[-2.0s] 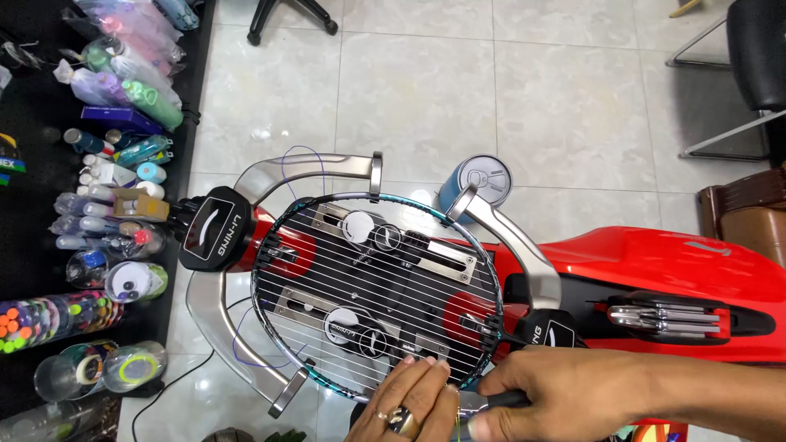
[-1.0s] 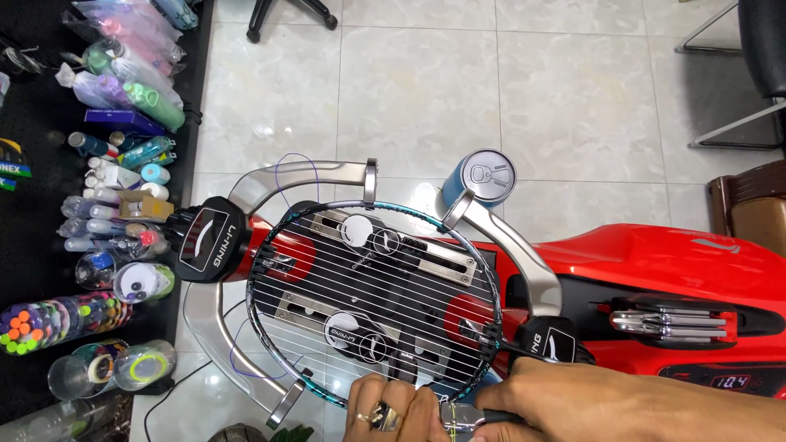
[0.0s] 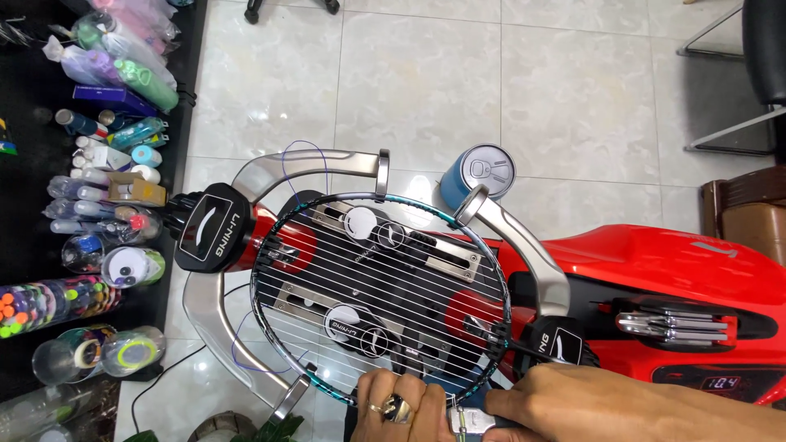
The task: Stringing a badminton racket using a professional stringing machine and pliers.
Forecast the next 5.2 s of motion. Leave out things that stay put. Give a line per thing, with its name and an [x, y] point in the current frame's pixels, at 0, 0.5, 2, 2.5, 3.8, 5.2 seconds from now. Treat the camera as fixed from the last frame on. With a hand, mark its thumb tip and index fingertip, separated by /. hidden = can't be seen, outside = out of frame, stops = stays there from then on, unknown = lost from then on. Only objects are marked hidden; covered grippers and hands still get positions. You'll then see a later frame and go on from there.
black-handled pliers: [486, 421] [484, 436] [463, 435] [456, 424] [457, 421] [463, 440]
left hand: [441, 407]/[431, 396] [431, 412]/[433, 394] [398, 409]/[396, 409] [403, 413]/[400, 407] [322, 399]/[316, 396] [382, 373]/[390, 342]
right hand: [492, 440]/[512, 429] outside outside outside outside outside

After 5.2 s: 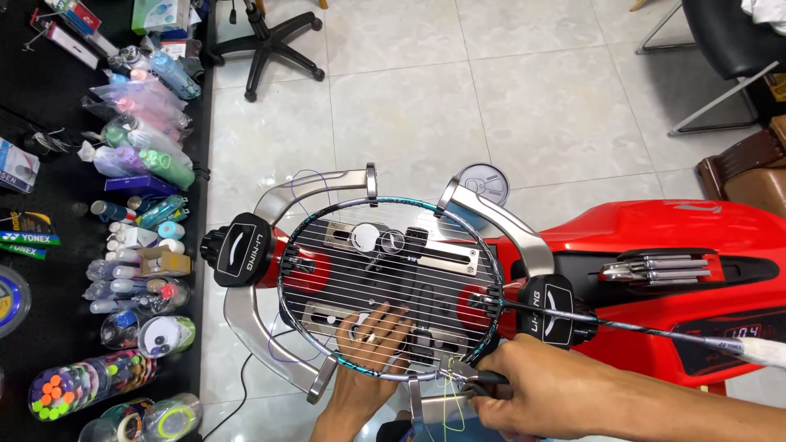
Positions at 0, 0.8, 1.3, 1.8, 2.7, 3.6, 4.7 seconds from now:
black-handled pliers: [481, 381] [481, 381] [496, 405] outside outside outside hidden
badminton racket: [391, 289] [391, 289] [391, 289] [391, 289] [384, 304] [386, 306] [464, 345]
racket mounting turntable with silver arms: [391, 289] [391, 289] [391, 289] [391, 289] [383, 309] [387, 316] [471, 365]
string clamp with white knob: [368, 331] [366, 341] [364, 365] stops
left hand: [407, 363]/[408, 331] [420, 353]/[392, 316] [408, 392]/[384, 363] outside [412, 395]/[404, 376] [404, 420]/[400, 396] outside/[484, 441]
right hand: [478, 407]/[497, 413] [468, 419]/[494, 440] [481, 435]/outside outside/[492, 435] outside outside/[725, 437] outside

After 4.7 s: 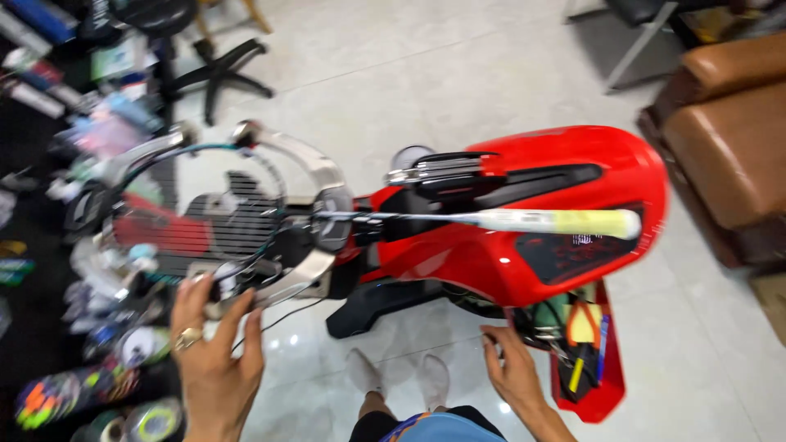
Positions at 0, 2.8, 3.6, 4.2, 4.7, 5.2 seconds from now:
badminton racket: [203, 214] hidden [154, 235] stops
racket mounting turntable with silver arms: [209, 227] [203, 245] stops
length of white string: hidden hidden outside outside [323, 421] outside
left hand: [254, 313]/[244, 293] outside outside unknown
right hand: [485, 342]/[484, 326] [486, 436]/[475, 441] [492, 410]/[485, 410] [515, 400]/[512, 406] [437, 435]/[434, 436] outside

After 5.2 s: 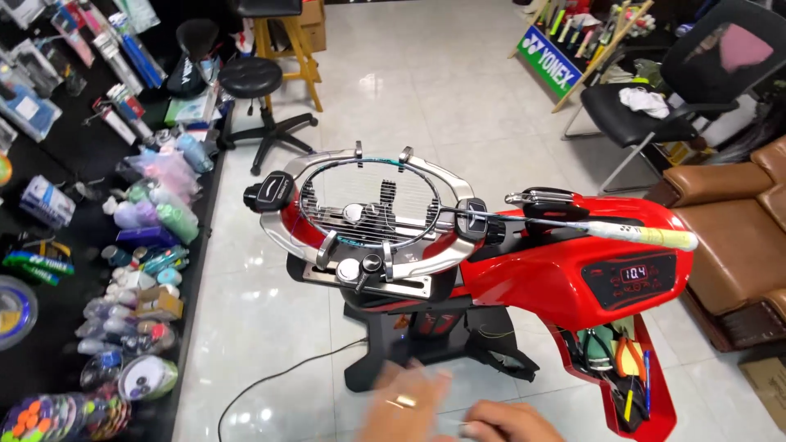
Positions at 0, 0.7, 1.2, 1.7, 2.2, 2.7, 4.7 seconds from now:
length of white string: [450, 424] [361, 369] [394, 351] [424, 334] [429, 286] hidden hidden
left hand: outside/[448, 431] [163, 361]/[170, 365] unknown
right hand: [469, 429]/[473, 428] [552, 375]/[539, 380] unknown

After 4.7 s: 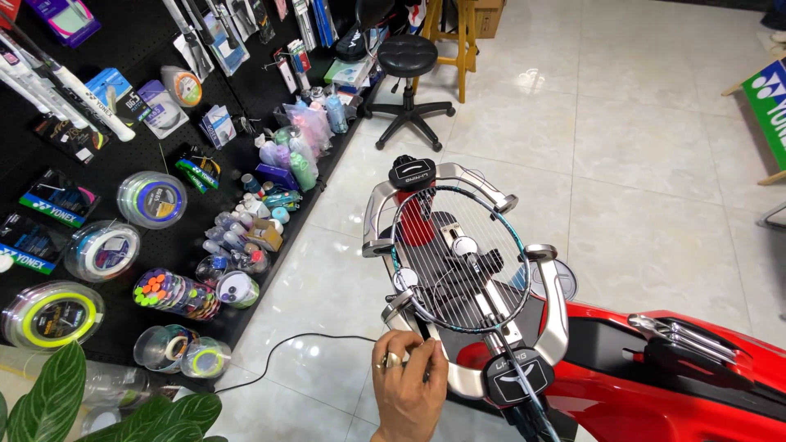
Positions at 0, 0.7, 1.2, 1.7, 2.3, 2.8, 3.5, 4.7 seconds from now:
left hand: [436, 348]/[431, 344] [425, 344]/[418, 340] [424, 348]/[419, 345] [418, 353]/[411, 344] [423, 349]/[418, 333] [424, 345]/[419, 332] [438, 352]/[434, 343] [446, 346]/[441, 338]

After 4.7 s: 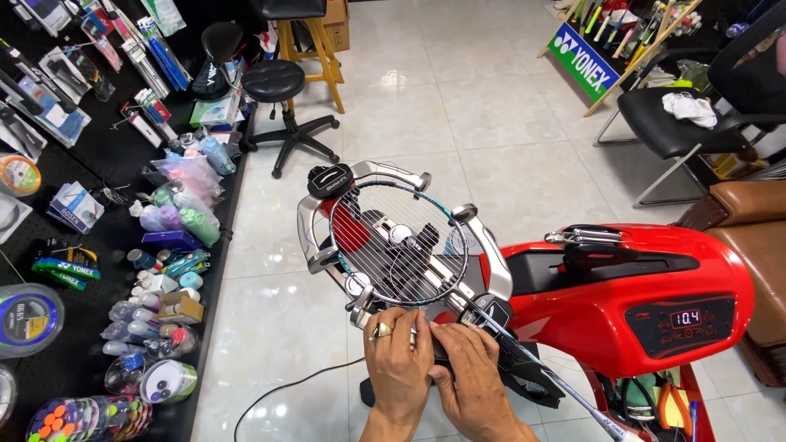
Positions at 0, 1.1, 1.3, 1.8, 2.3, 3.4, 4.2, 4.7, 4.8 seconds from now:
left hand: [424, 320]/[417, 315] [424, 316]/[420, 315] [422, 320]/[417, 318] [404, 322]/[396, 317] [403, 320]/[396, 315] [407, 318]/[395, 314] [411, 314]/[400, 312] stops

